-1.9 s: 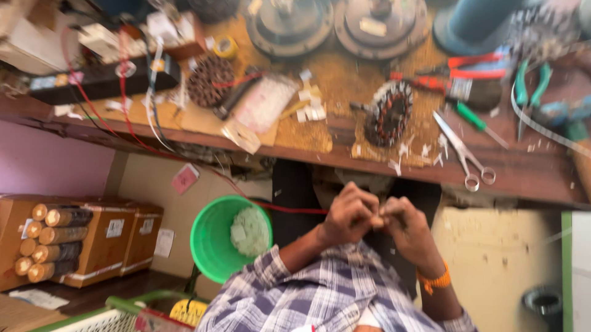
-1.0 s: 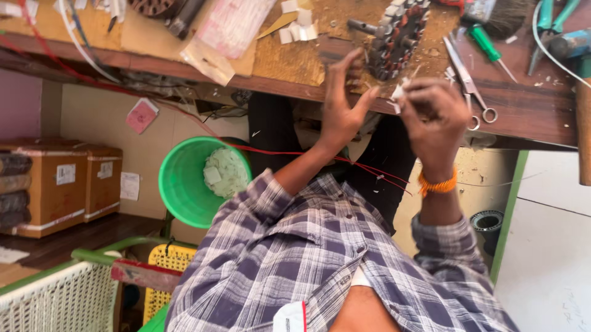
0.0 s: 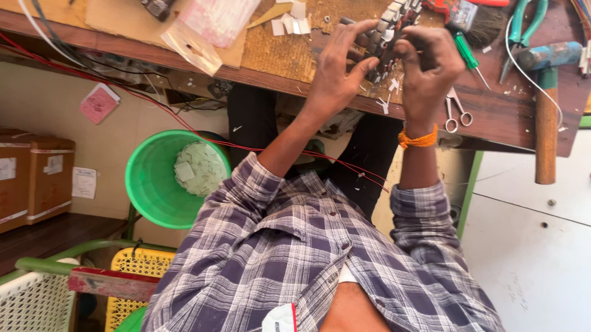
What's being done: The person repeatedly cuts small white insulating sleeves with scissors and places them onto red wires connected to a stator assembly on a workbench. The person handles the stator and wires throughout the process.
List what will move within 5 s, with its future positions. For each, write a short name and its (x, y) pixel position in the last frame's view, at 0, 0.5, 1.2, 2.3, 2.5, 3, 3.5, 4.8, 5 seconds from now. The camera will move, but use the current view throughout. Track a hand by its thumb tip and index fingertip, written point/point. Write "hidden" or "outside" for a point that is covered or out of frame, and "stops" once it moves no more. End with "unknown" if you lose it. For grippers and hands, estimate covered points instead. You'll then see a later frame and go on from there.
stator with copper windings and shaft: (390, 35) (391, 36) (391, 32) (401, 29) (389, 30) (392, 30) (395, 30) (395, 45) (395, 45)
small white insulating sleeve: hidden hidden hidden hidden hidden hidden hidden (288, 72) (295, 96)
left hand: (376, 61)/(377, 20) (377, 65)/(377, 24) (394, 70)/(385, 27) (415, 73)/(401, 31) (406, 71)/(388, 32) (404, 70)/(393, 27) (400, 69)/(393, 25) (291, 104)/(279, 70) (293, 102)/(290, 94)
right hand: (392, 41)/(400, 29) (389, 43)/(395, 36) (405, 43)/(409, 36) (433, 49)/(430, 33) (422, 65)/(416, 36) (423, 64)/(419, 38) (419, 65)/(420, 40) (422, 99)/(417, 99) (365, 128)/(360, 126)

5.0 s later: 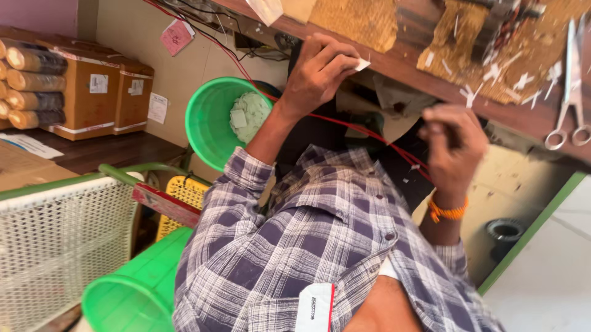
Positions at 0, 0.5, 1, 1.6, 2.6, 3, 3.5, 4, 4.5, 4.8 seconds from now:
steel scissors: (573, 88) (573, 88) (573, 88) (573, 88) (413, 146) (410, 140) (400, 132) (386, 141) (377, 143) (370, 144)
small white insulating sleeve: (362, 65) (370, 115) (364, 127) (398, 135) (400, 118) (399, 110) (388, 104) (378, 113) (371, 115) (363, 118)
left hand: (358, 71)/(357, 62) (361, 118)/(360, 109) (361, 125)/(362, 122) (396, 133)/(399, 123) (399, 118)/(414, 98) (395, 110)/(406, 105) (386, 104)/(395, 100) (376, 112)/(383, 110) (368, 109)/(373, 108) (360, 114)/(365, 110)
right hand: (436, 118)/(430, 114) (373, 121)/(372, 115) (375, 132)/(378, 127) (533, 156)/(582, 136) (389, 203)/(358, 166) (387, 193)/(359, 155) (376, 189)/(358, 154) (366, 195)/(358, 172) (364, 194)/(358, 175) (363, 198)/(358, 179)

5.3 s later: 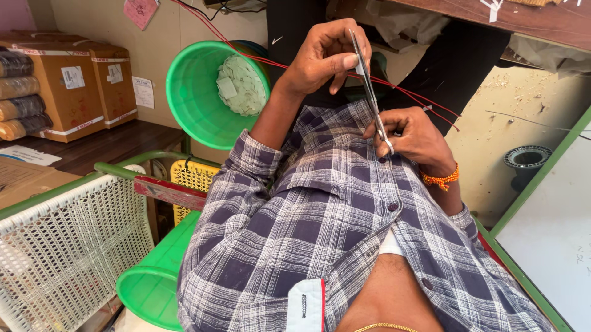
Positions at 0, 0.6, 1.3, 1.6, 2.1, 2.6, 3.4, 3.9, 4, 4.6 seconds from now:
steel scissors: (370, 95) (379, 97) (448, 64) (455, 84) (455, 79) (372, 93) (374, 88) (367, 87) stops
small white insulating sleeve: (359, 65) (362, 57) (386, 83) (394, 89) (384, 84) (360, 52) (359, 55) (354, 59) (353, 58) (352, 66)
left hand: (352, 59)/(358, 55) (353, 52)/(358, 47) (382, 85)/(407, 56) (393, 88)/(391, 80) (382, 91)/(392, 65) (359, 55)/(358, 26) (357, 54)/(363, 49) (348, 56)/(357, 52) (345, 54)/(355, 51) (345, 61)/(348, 56)
right hand: (373, 153)/(369, 136) (379, 150)/(379, 140) (387, 87)/(401, 73) (394, 91)/(410, 82) (386, 89)/(402, 76) (375, 159)/(347, 125) (385, 152)/(359, 124) (374, 146)/(362, 125) (374, 146)/(363, 125) (377, 148)/(375, 137)

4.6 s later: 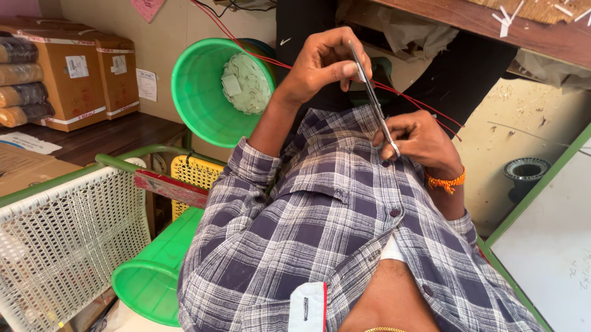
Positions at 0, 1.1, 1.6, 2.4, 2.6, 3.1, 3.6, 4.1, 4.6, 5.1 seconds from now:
steel scissors: (373, 97) outside stops
small white insulating sleeve: (360, 72) (372, 68) (407, 66) (398, 78) (391, 85) (396, 60) (402, 73) (396, 89) (409, 84) (490, 49)
left hand: (354, 67)/(357, 62) (374, 68)/(378, 25) (402, 70)/(414, 49) (396, 85)/(394, 76) (387, 87)/(381, 84) (396, 63)/(387, 65) (398, 87)/(401, 65) (396, 104)/(391, 98) (403, 93)/(392, 93) (463, 32)/outside
right hand: (380, 154)/(378, 144) (533, 55)/(557, 19) (407, 74)/(410, 67) (400, 83)/(399, 79) (393, 84)/(395, 82) (407, 60)/(411, 49) (405, 67)/(409, 65) (400, 85)/(406, 81) (401, 97)/(414, 87) (496, 55)/(500, 56)

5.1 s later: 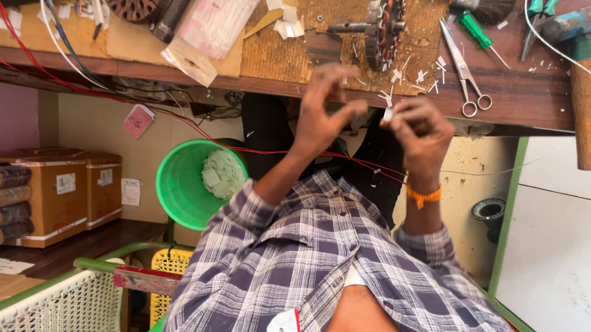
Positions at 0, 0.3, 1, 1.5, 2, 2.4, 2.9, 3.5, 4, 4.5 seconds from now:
stator with copper windings and shaft: (385, 30) (385, 20) (394, 13) (390, 14) (392, 17) (390, 16) (389, 16) (393, 17) (388, 18) (382, 23)
small white insulating sleeve: (388, 115) (393, 60) (391, 11) (394, 13) (397, 15) (398, 15) hidden hidden hidden hidden
left hand: (366, 108)/(356, 74) (387, 55)/(365, 18) (382, 44)/outside (394, 40)/outside (389, 50)/(382, 10) (390, 52)/(381, 3) (396, 52)/(388, 5) (390, 47)/(380, 19) (384, 50)/(375, 23) (370, 55)/(367, 35)
right hand: (393, 119)/(396, 119) (398, 60)/(401, 59) (394, 12)/(398, 11) (396, 11)/(402, 13) (398, 19)/(410, 10) (401, 18)/(410, 13) (395, 16)/(405, 12) (418, 21)/(421, 15) outside (412, 1)/outside

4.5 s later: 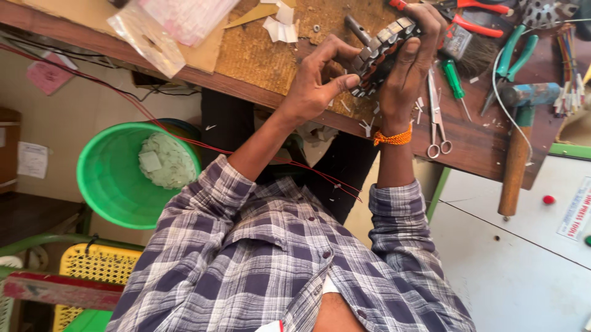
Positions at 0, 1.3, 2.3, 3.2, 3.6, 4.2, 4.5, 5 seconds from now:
stator with copper windings and shaft: (383, 57) (390, 62) (401, 68) (390, 81) (390, 81) (390, 81) hidden hidden
steel scissors: (436, 115) (436, 115) (436, 115) (436, 115) (447, 125) (416, 156) (325, 179) (324, 190)
small white insulating sleeve: hidden (274, 24) (283, 42) (302, 123) (308, 151) (311, 152) (321, 153) (318, 161)
left hand: (358, 79)/(359, 57) (301, 17)/(286, 15) (301, 43)/(302, 30) (313, 122)/(326, 118) (306, 149)/(306, 149) (308, 153)/(315, 124) (325, 153)/(325, 117) (316, 160)/(323, 157)
right hand: (414, 42)/(406, 13) (405, 25)/outside (420, 23)/outside (449, 143)/(456, 136) (425, 151)/(444, 140) (394, 178)/(405, 155) (307, 228)/(296, 200) (311, 241)/(282, 203)

